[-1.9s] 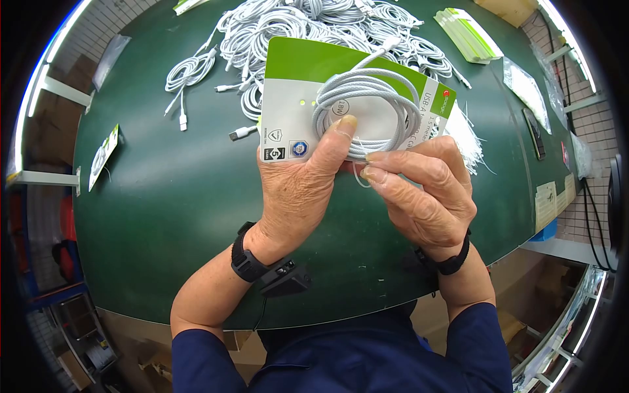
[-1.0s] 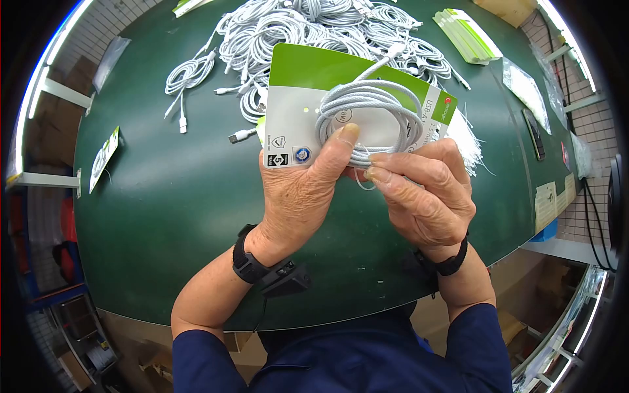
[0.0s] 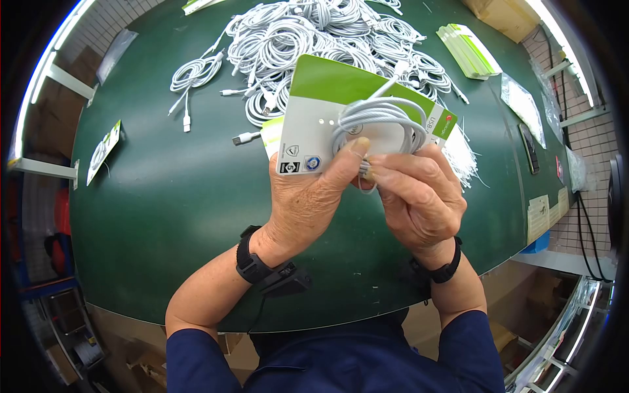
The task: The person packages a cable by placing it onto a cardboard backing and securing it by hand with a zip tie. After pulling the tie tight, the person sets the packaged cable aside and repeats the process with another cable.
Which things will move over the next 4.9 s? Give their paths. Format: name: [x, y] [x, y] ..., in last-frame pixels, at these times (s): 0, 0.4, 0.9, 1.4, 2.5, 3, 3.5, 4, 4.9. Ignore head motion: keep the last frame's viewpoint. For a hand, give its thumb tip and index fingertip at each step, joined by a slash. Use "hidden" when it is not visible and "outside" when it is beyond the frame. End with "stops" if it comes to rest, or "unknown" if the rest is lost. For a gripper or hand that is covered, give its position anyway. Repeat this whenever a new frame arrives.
green and white cardboard backing: [364, 123] [367, 125] [371, 129] [386, 142] [396, 159] [387, 172] [373, 168] [362, 131] [350, 197]
coiled white USB cable: [379, 133] [377, 132] [376, 128] [388, 151] [398, 173] [384, 191] [368, 191] [355, 144] [336, 204]
white zip tie: [364, 183] [362, 180] [364, 179] [373, 191] [377, 196] hidden hidden hidden hidden
left hand: [360, 141]/[354, 126] [357, 144]/[358, 136] [360, 149]/[359, 140] [372, 153]/[365, 119] [387, 174]/[385, 147] [378, 191]/[375, 171] [361, 166]/[355, 164] [352, 152]/[345, 121] [325, 206]/[334, 172]
right hand: [372, 176]/[376, 170] [376, 178]/[371, 166] [372, 169]/[376, 160] [474, 105]/[466, 96] [400, 175]/[386, 165] [382, 134]/[380, 146] [401, 150]/[404, 157] [401, 142]/[401, 128] [366, 182]/[368, 157]

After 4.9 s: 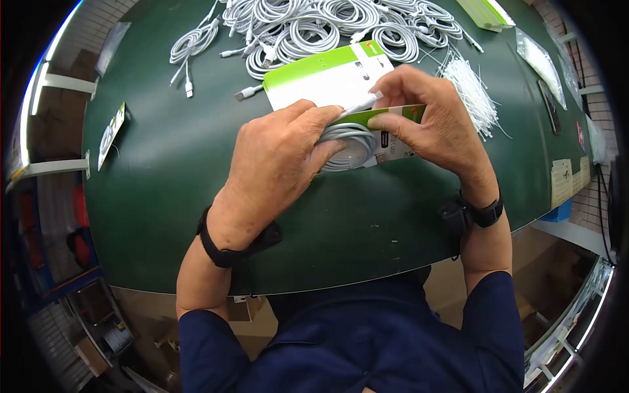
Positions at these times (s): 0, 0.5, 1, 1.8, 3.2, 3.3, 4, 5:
green and white cardboard backing: [359, 138] [345, 130] [351, 126] [356, 133] [397, 152] [397, 151] [399, 159] [399, 163]
coiled white USB cable: [344, 145] [352, 142] [352, 141] [359, 145] [386, 162] [386, 161] [391, 168] [393, 170]
white zip tie: hidden hidden [349, 113] [353, 116] [392, 130] [392, 129] [396, 135] [390, 138]
white zip tie: hidden hidden hidden hidden hidden hidden [462, 63] [406, 74]
left hand: [333, 149]/[339, 111] [331, 143]/[333, 131] [332, 142]/[342, 126] [332, 145]/[340, 137] [359, 157]/[369, 152] [360, 157]/[370, 151] [363, 163]/[376, 157] [366, 165]/[374, 160]
right hand: [375, 121]/[375, 94] [370, 131]/[375, 119] [379, 132]/[382, 120] [381, 138]/[385, 126] [433, 99]/[432, 98] [435, 98]/[435, 96] [460, 65]/[460, 66] [403, 93]/[400, 96]

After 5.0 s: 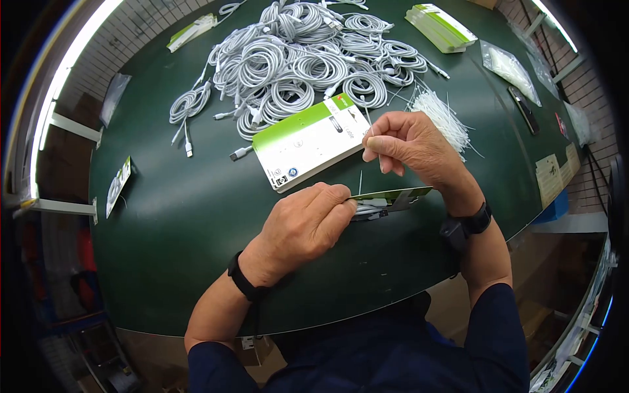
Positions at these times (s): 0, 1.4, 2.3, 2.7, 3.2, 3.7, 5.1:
green and white cardboard backing: [371, 203] [370, 205] [370, 207] [370, 206] [371, 203] [373, 206] [352, 219]
coiled white USB cable: [367, 210] [368, 209] [368, 212] [368, 212] [373, 211] [374, 214] [350, 218]
white zip tie: [361, 183] [363, 190] hidden hidden hidden hidden [364, 240]
white zip tie: [370, 123] [355, 161] hidden hidden [372, 208] [374, 237] [343, 172]
left hand: [343, 209]/[348, 204] [343, 211]/[353, 205] [346, 214]/[352, 210] [345, 213]/[352, 209] [347, 219]/[344, 214] [353, 221]/[353, 219] [332, 205]/[335, 195]
right hand: [368, 140]/[367, 143] [353, 163]/[352, 161] [350, 171]/[352, 173] [349, 176]/[352, 178] [356, 167]/[359, 168] [360, 182]/[365, 190] [345, 177]/[351, 173]

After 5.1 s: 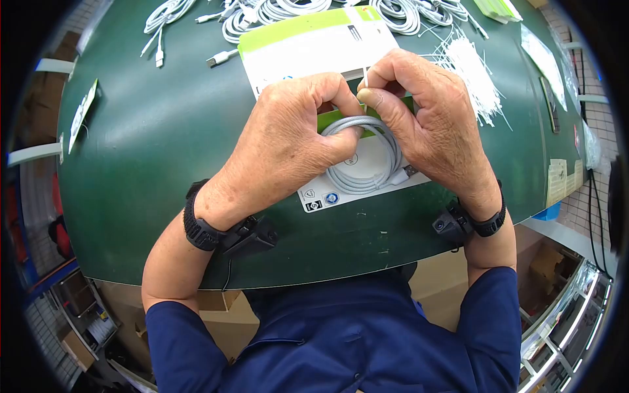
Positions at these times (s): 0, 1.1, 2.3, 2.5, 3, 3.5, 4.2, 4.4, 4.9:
green and white cardboard backing: [362, 155] [366, 160] [360, 157] [361, 159] [364, 156] [362, 153] [362, 153] [362, 160] [383, 153]
white zip tie: [374, 187] [377, 190] [380, 187] hidden hidden hidden hidden hidden [381, 202]
white zip tie: [366, 86] [362, 85] [367, 95] [378, 158] [361, 144] [377, 126] [371, 124] [365, 131] [365, 125]
left hand: [337, 132]/[344, 119] [340, 135]/[352, 123] [354, 130]/[358, 108] [356, 135]/[360, 121] [352, 129]/[363, 116] [339, 128]/[362, 113] [341, 127]/[361, 114] [344, 135]/[363, 122] [331, 133]/[362, 116]
right hand: [367, 93]/[377, 91] [361, 89]/[369, 84] [373, 101]/[352, 85] [377, 134]/[348, 125] [387, 148]/[369, 132] [393, 150]/[392, 154] [380, 140]/[383, 140] [375, 147]/[373, 144] [427, 79]/[419, 63]

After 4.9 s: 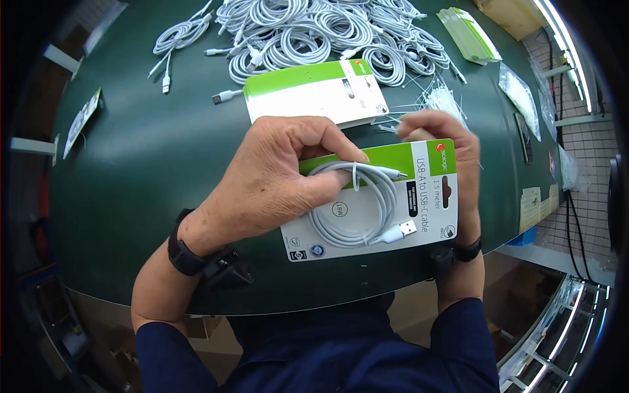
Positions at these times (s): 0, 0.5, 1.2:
green and white cardboard backing: [369, 199] [383, 194] [378, 212]
coiled white USB cable: [352, 204] [351, 203] [368, 216]
left hand: [327, 182]/[353, 169] [332, 179]/[355, 163] [342, 214]/[384, 194]
right hand: [408, 136]/[402, 120] [373, 226]/[355, 170] [376, 164]/[382, 162]

